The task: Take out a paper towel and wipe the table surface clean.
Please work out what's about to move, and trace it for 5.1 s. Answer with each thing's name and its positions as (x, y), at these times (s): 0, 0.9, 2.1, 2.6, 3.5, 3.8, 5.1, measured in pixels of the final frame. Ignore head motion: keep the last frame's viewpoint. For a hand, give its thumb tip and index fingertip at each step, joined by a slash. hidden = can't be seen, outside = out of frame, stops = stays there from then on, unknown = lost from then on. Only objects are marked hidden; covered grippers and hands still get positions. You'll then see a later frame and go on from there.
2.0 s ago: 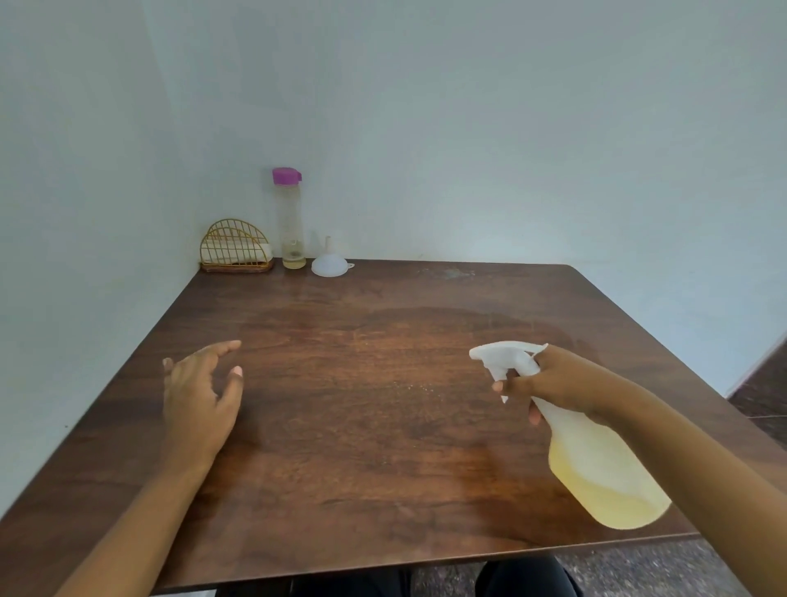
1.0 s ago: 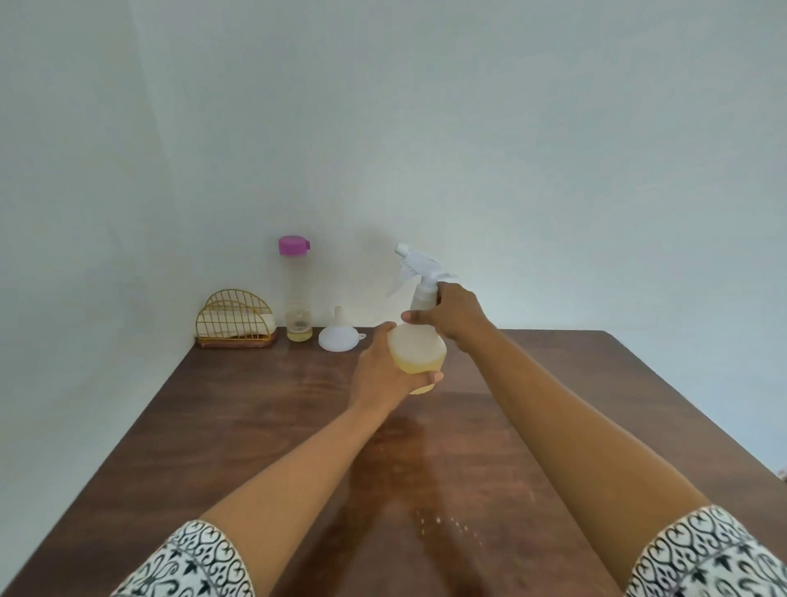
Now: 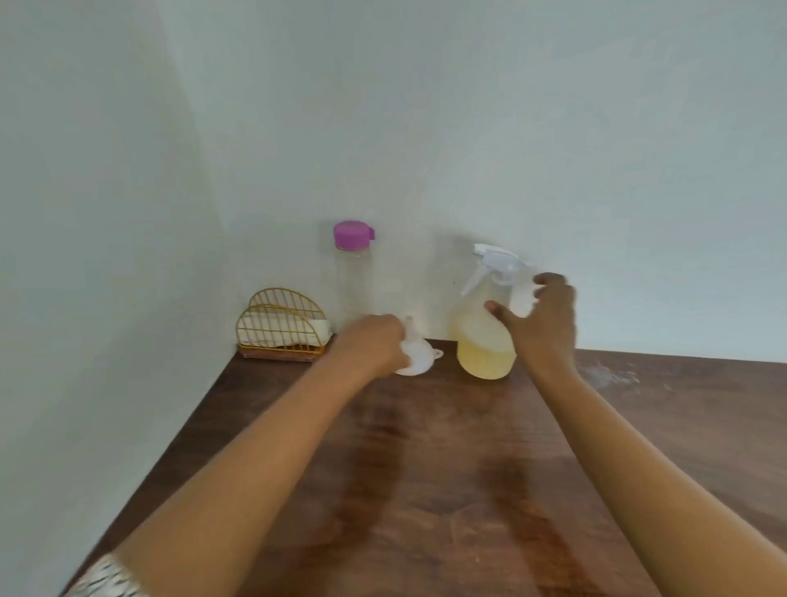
gold wire napkin holder: (283, 327) (269, 371) (250, 382) (244, 385) (209, 400) stops
white paper towel: hidden hidden hidden (294, 350) (278, 335) (273, 330) (244, 293)
left hand: (405, 354)/(397, 337) (251, 360)/(275, 310) (248, 366)/(273, 308) (248, 367)/(273, 309) (286, 335)/(271, 310) (266, 323)/(263, 316) (212, 214)/(226, 228)
right hand: (489, 300)/(529, 280) (283, 364)/(300, 338) (310, 356)/(315, 362) (296, 335)/(293, 336) (289, 320)/(288, 307) (271, 314)/(283, 308) (259, 263)/(267, 255)

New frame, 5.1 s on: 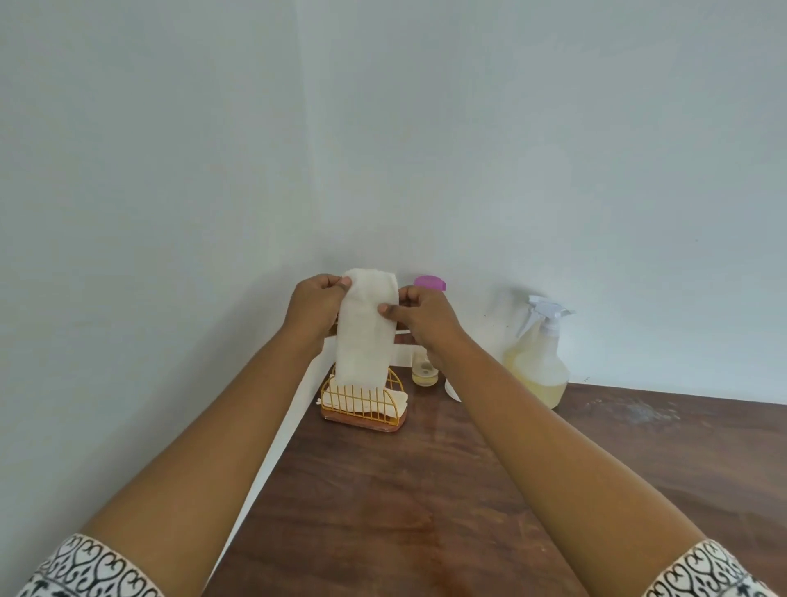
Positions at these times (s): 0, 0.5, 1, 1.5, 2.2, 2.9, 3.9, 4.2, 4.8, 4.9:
gold wire napkin holder: (363, 400) (363, 400) (369, 383) (366, 363) stops
white paper towel: (365, 329) (463, 451) (563, 565) (586, 556) outside outside outside outside outside outside
left hand: (347, 274)/(352, 283) (397, 409)/(403, 400) (396, 396)/(385, 350) (401, 384)/(380, 331) outside outside outside outside outside/(515, 580) outside/(518, 574)
right hand: (380, 308)/(383, 303) (490, 413)/(475, 403) (592, 518)/(573, 499) (611, 510)/(591, 487) outside outside outside outside outside outside

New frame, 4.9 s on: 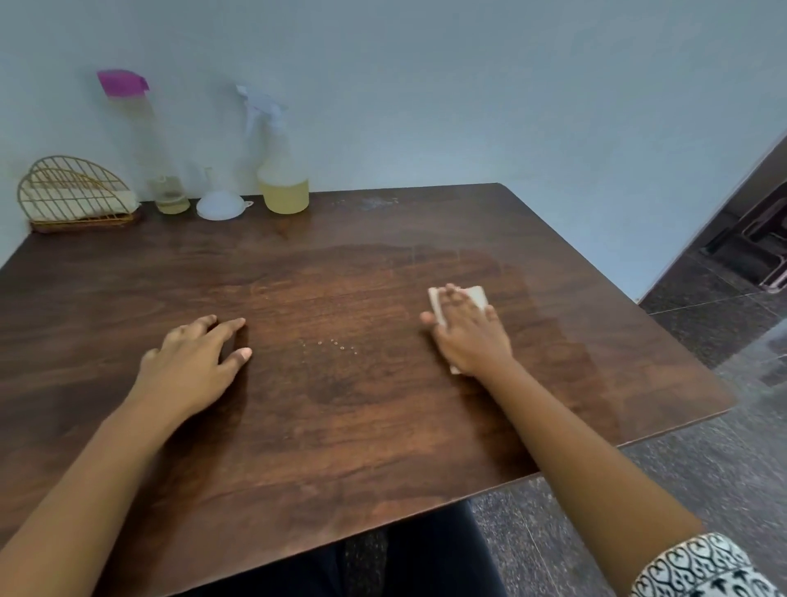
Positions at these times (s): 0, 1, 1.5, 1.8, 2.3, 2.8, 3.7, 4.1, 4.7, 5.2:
white paper towel: (464, 322) (441, 271) (378, 265) (438, 264) (377, 264) (353, 267) (239, 332) (344, 331) (308, 423) (417, 418)
left hand: (247, 346)/(238, 314) (250, 345)/(242, 312) (251, 344)/(242, 310) (251, 342)/(243, 308) (246, 341)/(238, 308) (97, 335)/(73, 301) (85, 341)/(67, 313) (85, 340)/(68, 314) (86, 342)/(69, 315) (77, 336)/(66, 315)
right hand: (426, 312)/(443, 286) (407, 260)/(427, 244) (342, 257)/(364, 239) (398, 248)/(431, 237) (344, 254)/(370, 239) (316, 259)/(343, 242) (176, 333)/(215, 295) (294, 324)/(333, 294) (237, 422)/(296, 362) (355, 411)/(412, 364)

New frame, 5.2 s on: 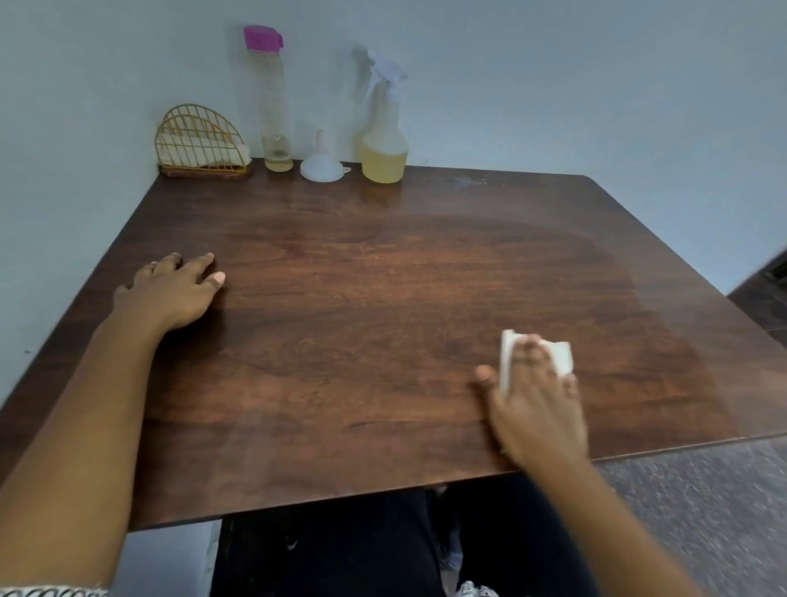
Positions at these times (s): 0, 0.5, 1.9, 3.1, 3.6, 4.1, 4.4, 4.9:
white paper towel: (539, 382) (380, 390) (227, 281) (269, 226) (292, 194) (283, 227) (310, 245) (400, 205)
left hand: (218, 269)/(204, 250) (148, 277)/(165, 251) (92, 247)/(114, 229) (156, 264)/(150, 237) (155, 263)/(151, 235) (153, 264)/(148, 237) (147, 264)/(146, 239) (155, 264)/(151, 239)
right hand: (484, 366)/(527, 333) (311, 397)/(363, 338) (163, 274)/(209, 243) (219, 214)/(252, 195) (249, 183)/(280, 172) (232, 215)/(264, 198) (256, 234)/(296, 215) (368, 189)/(399, 186)

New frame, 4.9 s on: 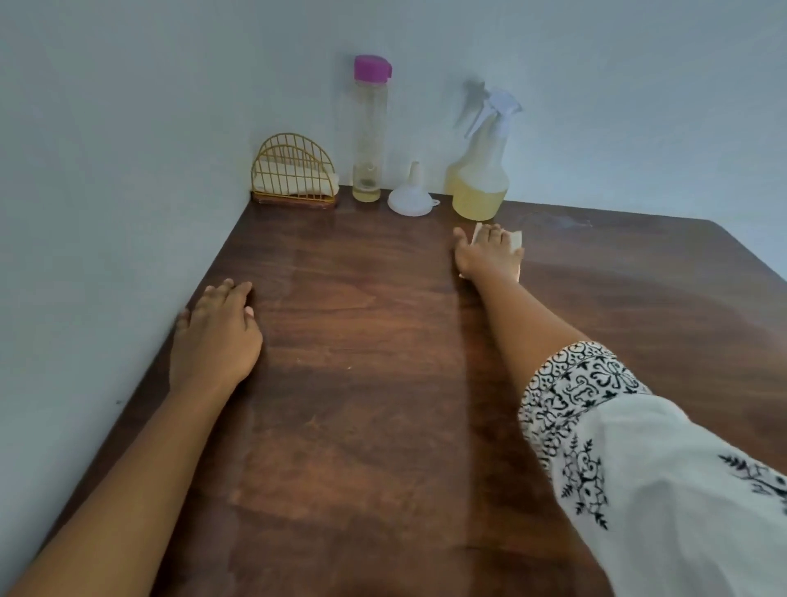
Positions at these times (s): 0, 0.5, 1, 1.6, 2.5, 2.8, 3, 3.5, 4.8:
white paper towel: (496, 250) (471, 246) (405, 296) (336, 423) (355, 489) (487, 496) (466, 503) (654, 528) outside
left hand: (244, 306)/(242, 277) (245, 307)/(242, 279) (243, 307)/(241, 277) (230, 316)/(244, 290) (207, 327)/(227, 290) (235, 330)/(251, 299) (245, 338)/(258, 308) (247, 343)/(259, 314) (229, 327)/(240, 304)
right hand: (463, 230)/(494, 227) (435, 232)/(454, 222) (351, 288)/(380, 263) (250, 437)/(298, 370) (254, 517)/(309, 419) (390, 491)/(443, 406) (381, 516)/(417, 414) (642, 515)/(610, 435) outside

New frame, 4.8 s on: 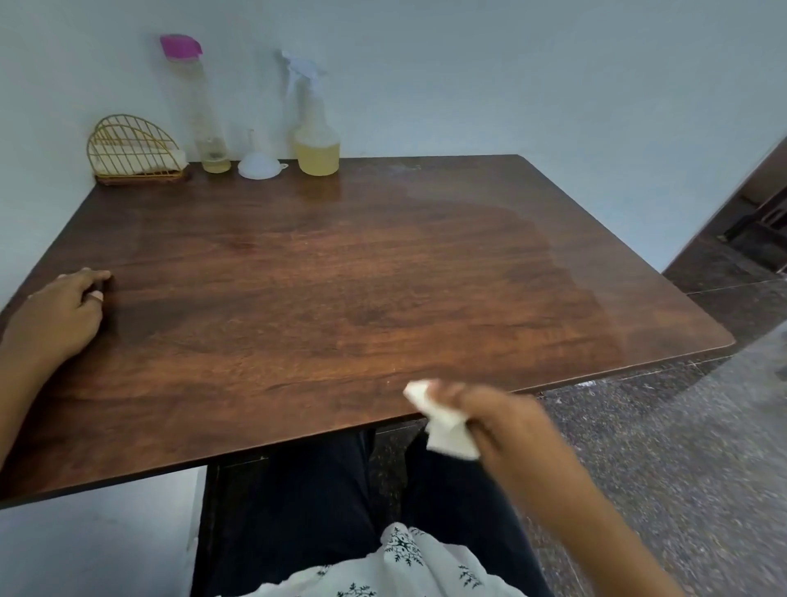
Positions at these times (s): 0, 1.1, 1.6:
white paper towel: (443, 421) (513, 254) (667, 188)
left hand: (86, 294)/(96, 275) (526, 235)/(515, 247) (630, 187)/(634, 183)
right hand: (462, 418)/(421, 390) (510, 240)/(520, 232) (679, 194)/(684, 187)

